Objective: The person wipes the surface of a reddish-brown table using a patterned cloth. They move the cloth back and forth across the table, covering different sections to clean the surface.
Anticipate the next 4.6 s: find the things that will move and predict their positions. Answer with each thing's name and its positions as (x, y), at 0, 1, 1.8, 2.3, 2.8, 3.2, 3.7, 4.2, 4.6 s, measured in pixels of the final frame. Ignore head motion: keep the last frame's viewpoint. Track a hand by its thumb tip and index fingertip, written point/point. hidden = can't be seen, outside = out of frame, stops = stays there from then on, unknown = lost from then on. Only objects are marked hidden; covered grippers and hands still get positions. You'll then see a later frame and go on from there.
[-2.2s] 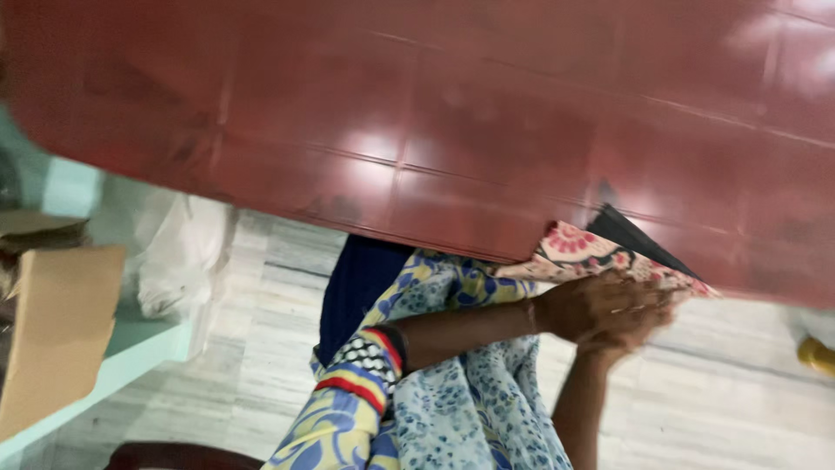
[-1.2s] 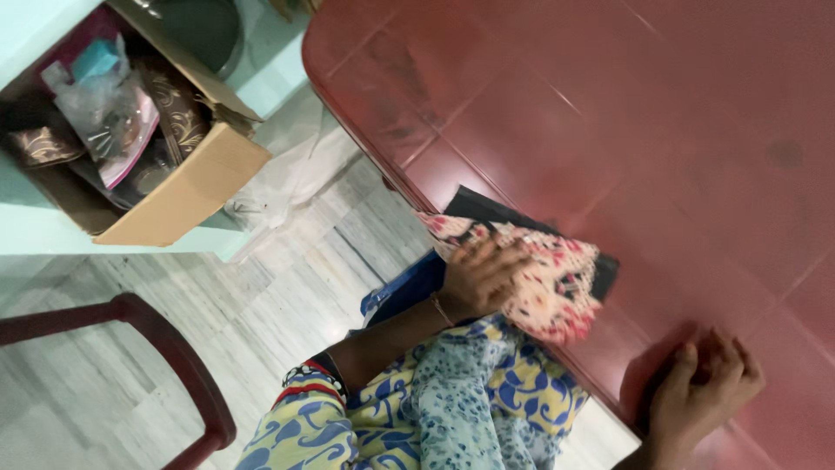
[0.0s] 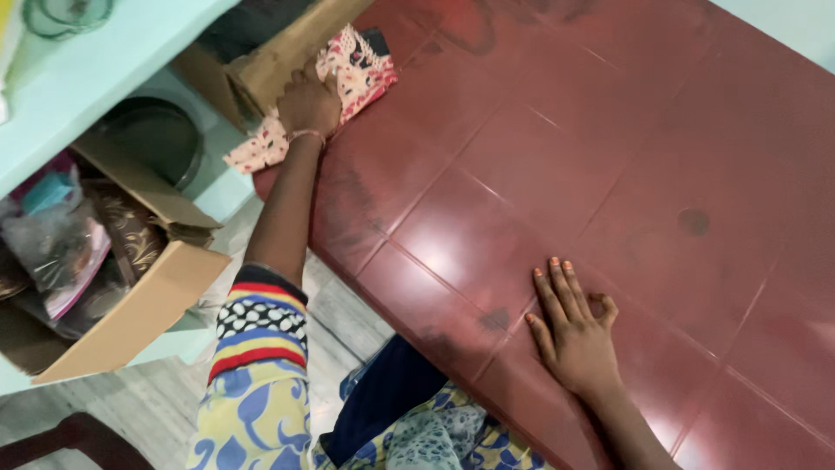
pink floral cloth with black layer: (320, 94) (563, 187) (417, 183) (415, 65) (308, 155) (518, 290) (471, 359) (528, 281) (632, 158)
left hand: (333, 78)/(310, 61) (602, 202)/(600, 157) (457, 175)/(445, 131) (446, 45)/(426, 9) (344, 142)/(321, 102) (578, 322)/(586, 280) (501, 403)/(531, 354) (554, 224)/(587, 197) (582, 165)/(587, 122)
right hand: (532, 316)/(542, 270) (574, 314)/(575, 310) (558, 327)/(555, 314) (564, 313)/(555, 300) (565, 298)/(557, 295) (610, 305)/(612, 290) (525, 365)/(535, 325) (491, 301)/(535, 254) (606, 161)/(639, 140)

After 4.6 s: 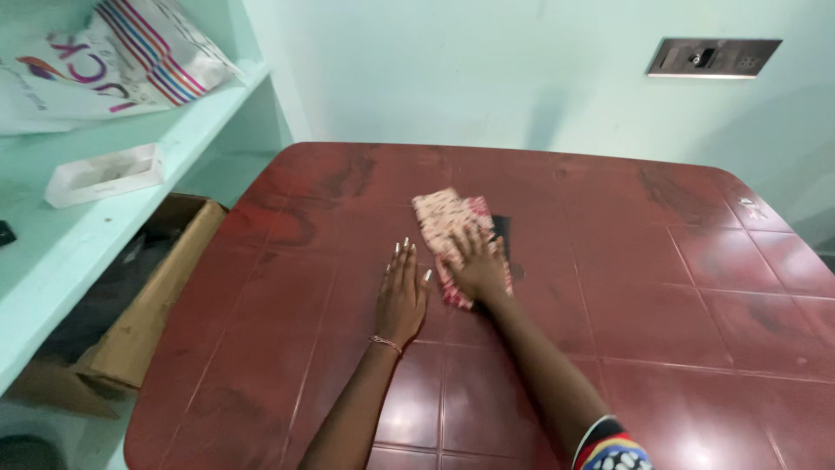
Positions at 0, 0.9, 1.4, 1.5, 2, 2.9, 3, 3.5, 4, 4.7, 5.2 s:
pink floral cloth with black layer: (463, 248) (634, 336) (430, 260) (441, 234) (648, 201) outside outside (508, 300) (469, 231) (804, 240) (805, 290)
left hand: (427, 278)/(412, 249) (436, 281)/(415, 258) (440, 281)/(432, 256) (460, 288)/(446, 255) (465, 301)/(445, 263) (463, 298)/(447, 262) (465, 298)/(448, 263) (459, 298)/(441, 266) (474, 301)/(453, 260) (466, 301)/(451, 264) (463, 295)/(449, 261)
right hand: (449, 260)/(460, 234) (605, 335)/(641, 312) (413, 290)/(416, 251) (422, 262)/(428, 227) (619, 205)/(638, 186) outside outside (492, 321)/(511, 283) (453, 246)/(457, 218) (777, 233)/(804, 224) (758, 284)/(793, 272)

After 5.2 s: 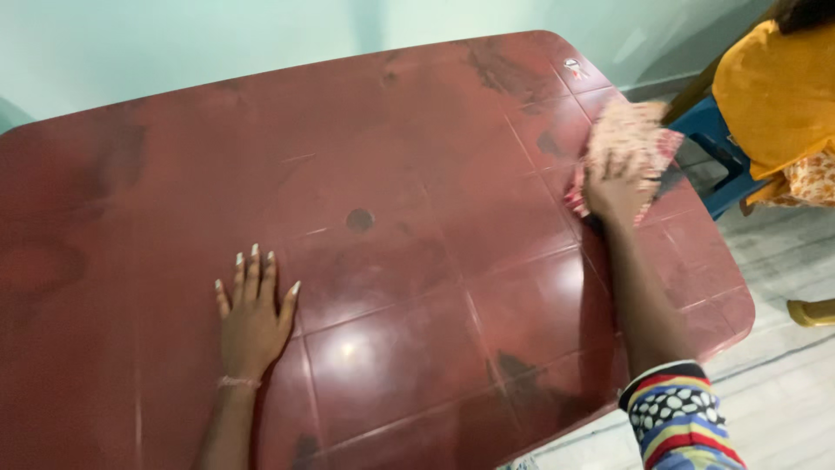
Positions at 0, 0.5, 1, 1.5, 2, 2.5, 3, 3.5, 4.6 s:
pink floral cloth with black layer: (624, 159) (288, 337) (292, 323) (278, 188) (27, 325) (95, 366) (363, 288) (29, 425) (39, 199)
left hand: (297, 287)/(269, 254) (312, 299)/(300, 270) (327, 299)/(277, 271) (289, 171)/(260, 150) (20, 291)/outside (121, 329)/(55, 329) (388, 287)/(364, 251) (48, 387)/outside (41, 169)/outside
right hand: (588, 165)/(614, 144) (294, 377)/(286, 333) (358, 247)/(355, 238) (356, 223)/(350, 217) (362, 231)/(359, 226) (370, 221)/(368, 218) (406, 215)/(396, 208) (381, 224)/(376, 220) (263, 280)/(267, 237)

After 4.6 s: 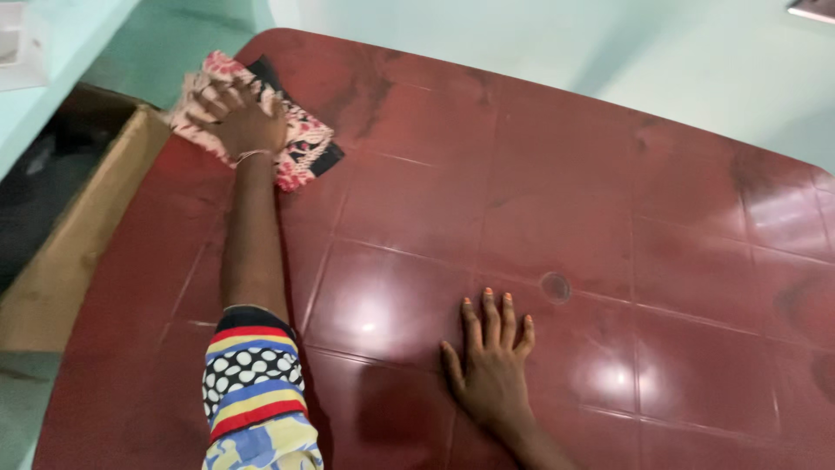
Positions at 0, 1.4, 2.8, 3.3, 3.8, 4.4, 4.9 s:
pink floral cloth with black layer: (257, 123) (166, 395) (122, 436) outside outside (481, 365) (670, 340)
left hand: (276, 97)/(231, 74) (122, 386)/(81, 392) (120, 426)/(89, 411) outside outside outside/(371, 436) outside/(377, 425)
right hand: (446, 345)/(470, 301) (490, 363)/(480, 353) (489, 376)/(480, 368) (487, 369)/(480, 363) outside (434, 328)/(468, 278) (652, 293)/(688, 268)

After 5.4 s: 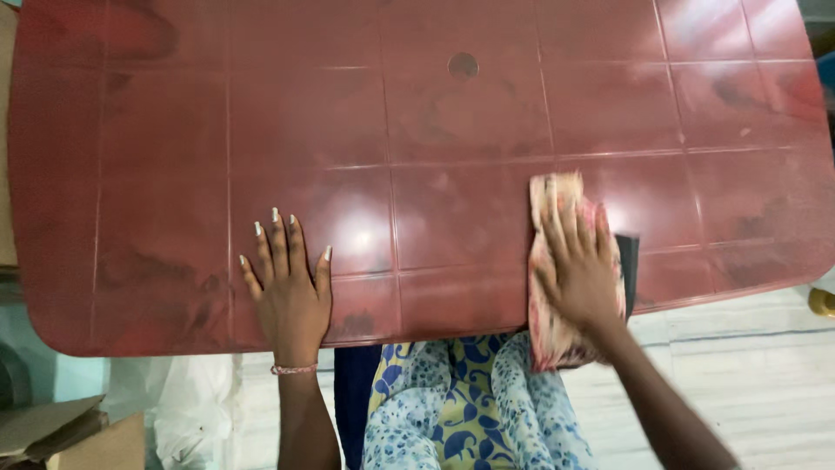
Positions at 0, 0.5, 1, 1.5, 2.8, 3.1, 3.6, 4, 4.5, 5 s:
pink floral cloth with black layer: (577, 270) (614, 160) (317, 121) (389, 304) (413, 219) (445, 133) (552, 206) (577, 286) (558, 167) (650, 160)
left hand: (328, 251)/(290, 217) (336, 258)/(301, 227) (312, 247)/(273, 221) (228, 319)/(213, 292) (305, 246)/(266, 220) (301, 239)/(268, 218) (299, 240)/(264, 218) (418, 189)/(390, 150) (452, 141)/(425, 104) (445, 133)/(426, 103)
right hand: (535, 260)/(548, 211) (585, 119)/(613, 82) (249, 122)/(256, 64) (365, 375)/(323, 342) (358, 212)/(375, 160) (399, 96)/(427, 52) (508, 175)/(528, 131) (530, 294)/(553, 246) (516, 131)/(540, 88) (626, 112)/(661, 80)

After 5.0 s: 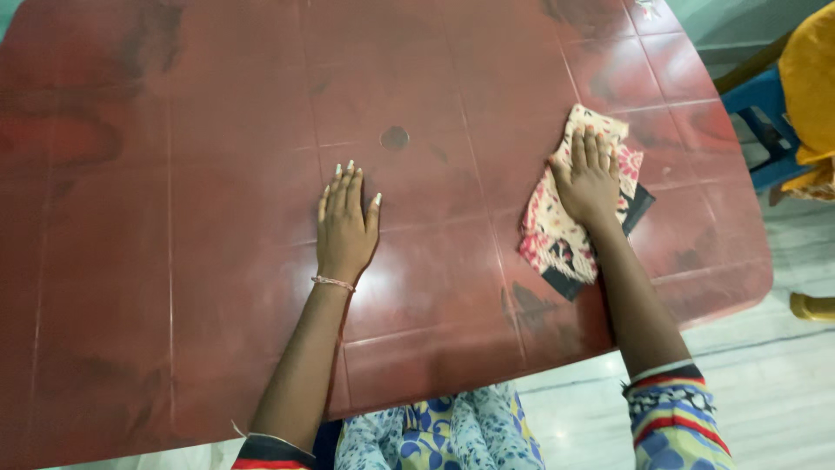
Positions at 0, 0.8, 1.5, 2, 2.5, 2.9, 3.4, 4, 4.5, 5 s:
pink floral cloth with black layer: (583, 202) (584, 241) (534, 312) (569, 176) (672, 159) (709, 264) (598, 296) (531, 239) (538, 287) (396, 192)
left hand: (378, 197)/(357, 169) (375, 201)/(358, 176) (401, 203)/(383, 171) (391, 207)/(364, 174) (388, 203)/(367, 174) (390, 199)/(370, 172) (393, 198)/(371, 169) (384, 198)/(369, 171) (281, 332)/(255, 298) (269, 337)/(242, 309)
right hand: (554, 160)/(582, 128) (556, 199)/(590, 171) (488, 328)/(501, 276) (536, 139)/(563, 107) (647, 120)/(679, 94) (685, 248)/(724, 219) (564, 282)/(602, 248) (481, 208)/(501, 164) (493, 270)/(502, 224) (334, 172)/(343, 126)

